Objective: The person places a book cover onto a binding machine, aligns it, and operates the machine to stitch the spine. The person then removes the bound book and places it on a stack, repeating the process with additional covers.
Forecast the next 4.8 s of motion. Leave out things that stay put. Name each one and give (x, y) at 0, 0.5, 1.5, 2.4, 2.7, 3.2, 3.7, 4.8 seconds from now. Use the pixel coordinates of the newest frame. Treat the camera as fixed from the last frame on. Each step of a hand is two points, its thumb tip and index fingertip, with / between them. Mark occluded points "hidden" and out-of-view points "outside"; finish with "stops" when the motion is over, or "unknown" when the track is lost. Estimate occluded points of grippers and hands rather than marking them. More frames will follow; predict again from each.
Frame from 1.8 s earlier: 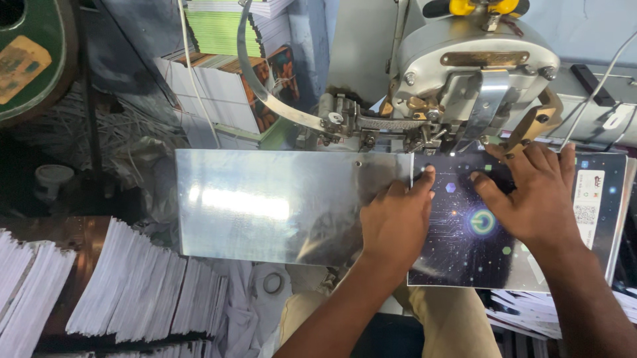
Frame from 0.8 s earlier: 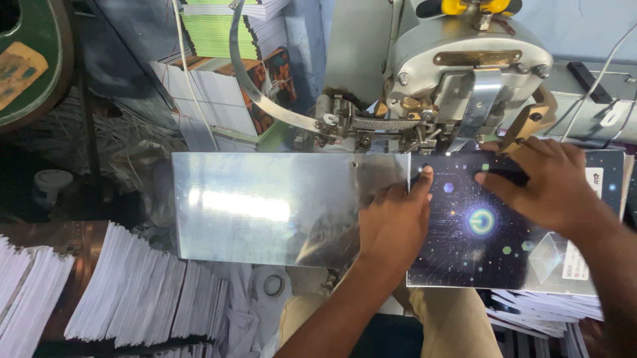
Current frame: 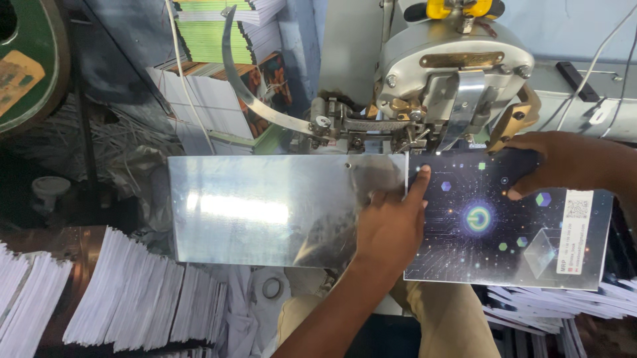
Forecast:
dark space-patterned notebook: (508, 219) (524, 217) (565, 216) (611, 192) (612, 212) (621, 233) (578, 242) outside
left hand: (424, 206)/(427, 171) (431, 214)/(410, 197) (429, 208)/(415, 205) (487, 167)/(530, 221) (525, 201)/(554, 212) (526, 236)/(529, 217) (494, 237)/(500, 228) (457, 196)/(463, 193)
right hand: (512, 199)/(507, 152) (528, 199)/(526, 146) (592, 196)/(597, 167) outside outside (610, 312)/outside outside outside

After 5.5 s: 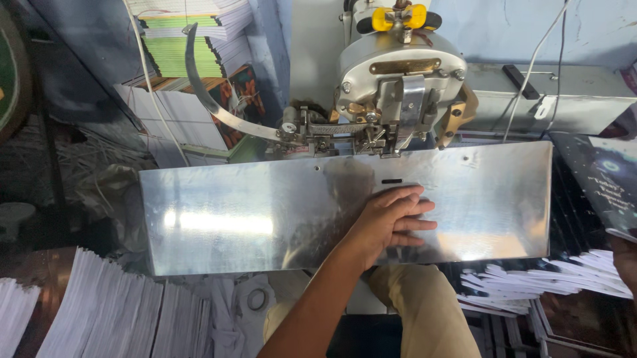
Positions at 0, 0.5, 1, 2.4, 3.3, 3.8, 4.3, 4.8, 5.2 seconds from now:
dark space-patterned notebook: (612, 189) (601, 202) (607, 201) (561, 203) (561, 203) hidden hidden hidden hidden
left hand: (413, 195)/(420, 189) (412, 198)/(421, 192) (413, 201)/(420, 191) (403, 219)/(397, 185) (321, 209)/(304, 186) (266, 211)/(263, 184) (247, 196)/(237, 174) (238, 208)/(237, 181) (228, 211)/(225, 190)
right hand: (597, 224)/(596, 227) (594, 247)/(587, 251) (593, 228)/(583, 234) (425, 200)/(429, 184) (377, 215)/(371, 195) (301, 214)/(293, 187) (266, 209)/(244, 170) (243, 208)/(242, 160) (236, 202)/(249, 160)

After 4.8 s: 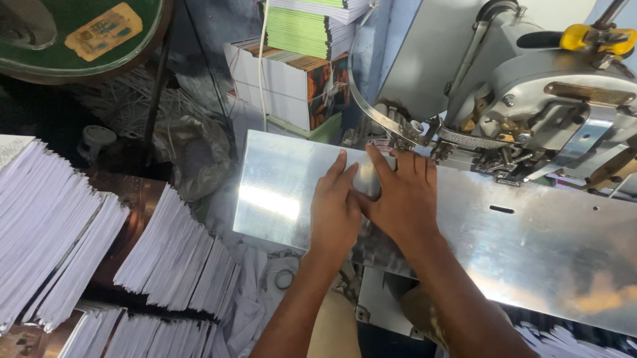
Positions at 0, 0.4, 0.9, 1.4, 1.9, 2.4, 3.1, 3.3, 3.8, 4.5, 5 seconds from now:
dark space-patterned notebook: (8, 149) (8, 149) (8, 149) (8, 149) (8, 149) outside outside outside outside (99, 192) (206, 199)
left hand: (347, 194)/(354, 167) (338, 194)/(342, 172) (286, 215)/(284, 189) (145, 206)/(136, 189) (37, 232)/outside (3, 234)/outside (55, 222)/(43, 220) (75, 220)/(68, 218) (134, 225)/(137, 223) (225, 254)/(181, 224) (225, 187)/(217, 142)
right hand: (353, 195)/(370, 148) (345, 186)/(373, 149) (334, 174)/(376, 149) (335, 173)/(375, 150) (336, 173)/(374, 150) (337, 174)/(373, 149) (340, 172)/(374, 144) (332, 177)/(361, 148) (189, 194)/(180, 212) (212, 205)/(203, 199) (294, 211)/(283, 201)

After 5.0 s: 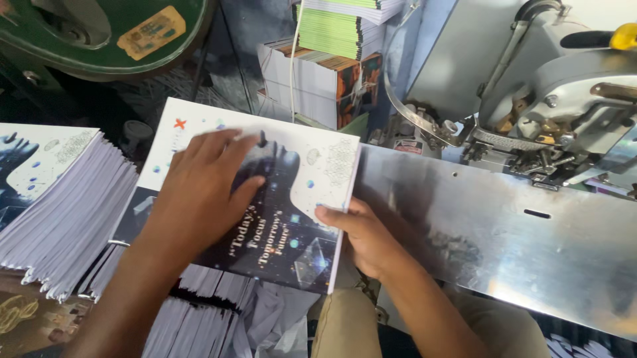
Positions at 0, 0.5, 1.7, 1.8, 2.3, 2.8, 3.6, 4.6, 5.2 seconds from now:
dark space-patterned notebook: (242, 194) (300, 209) (343, 218) (346, 217) (344, 210) (338, 213) (291, 193) (276, 176) (297, 185)
left hand: (257, 183)/(251, 139) (308, 176)/(317, 139) (344, 182)/(338, 152) (341, 174)/(328, 144) (274, 140)/(269, 135) (261, 210)/(267, 190) (231, 218)/(232, 192) (100, 149)/(177, 173) (211, 154)/(217, 147)
right hand: (321, 210)/(310, 200) (369, 224)/(356, 211) (409, 231)/(400, 213) (409, 231)/(400, 215) (410, 228)/(401, 211) (410, 226)/(398, 210) (412, 224)/(391, 200) (356, 225)/(342, 211) (370, 196)/(361, 192)

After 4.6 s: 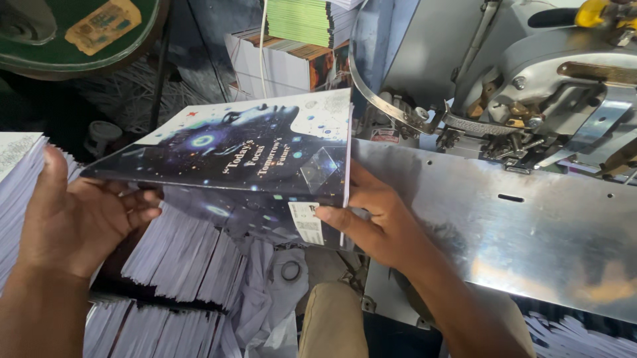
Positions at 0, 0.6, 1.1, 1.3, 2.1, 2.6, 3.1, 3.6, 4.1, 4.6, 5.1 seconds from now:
dark space-patterned notebook: (239, 169) (266, 177) (290, 179) (293, 182) (321, 196) (334, 199) (363, 207) (395, 212) (401, 213) (414, 217) (428, 217)
left hand: (44, 150)/(139, 171) (175, 150)/(180, 142) (226, 127)/(228, 124) (232, 130)/(232, 128) (265, 147)/(243, 128) (280, 147)/(270, 131) (309, 152)/(298, 136) (338, 157)/(328, 140) (342, 159)/(332, 141) (357, 162)/(347, 145) (369, 164)/(360, 146)
right hand: (325, 215)/(311, 202) (343, 185)/(334, 181) (365, 161)/(356, 155) (370, 156)/(361, 167) (391, 170)/(398, 186) (408, 172)/(414, 188) (442, 178)/(445, 189) (476, 183)/(479, 193) (484, 181)/(487, 192) (498, 189)/(502, 201) (514, 199)/(567, 164)

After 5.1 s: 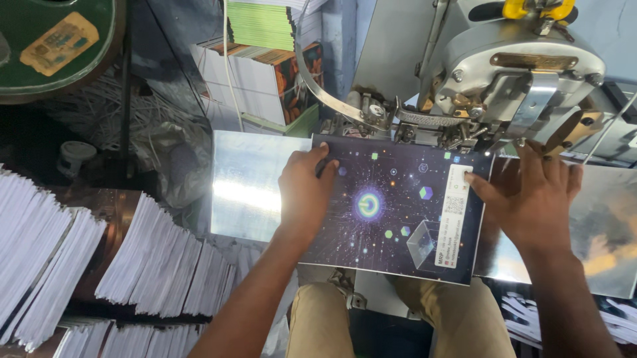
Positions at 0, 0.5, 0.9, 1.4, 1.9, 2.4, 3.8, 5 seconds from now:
dark space-patterned notebook: (393, 209) (407, 210) (408, 210) (419, 211) (440, 214) (451, 215) (474, 221) (514, 222)
left hand: (334, 162)/(324, 146) (348, 166)/(338, 149) (349, 167)/(339, 149) (358, 167)/(349, 150) (381, 169)/(372, 151) (388, 174)/(382, 153) (410, 180)/(404, 157) (434, 194)/(436, 164)
right hand: (471, 184)/(516, 147) (487, 189)/(504, 155) (486, 189)/(502, 156) (493, 194)/(504, 153) (491, 196)/(504, 152) (501, 198)/(514, 152) (524, 204)/(540, 158) (478, 182)/(504, 157)

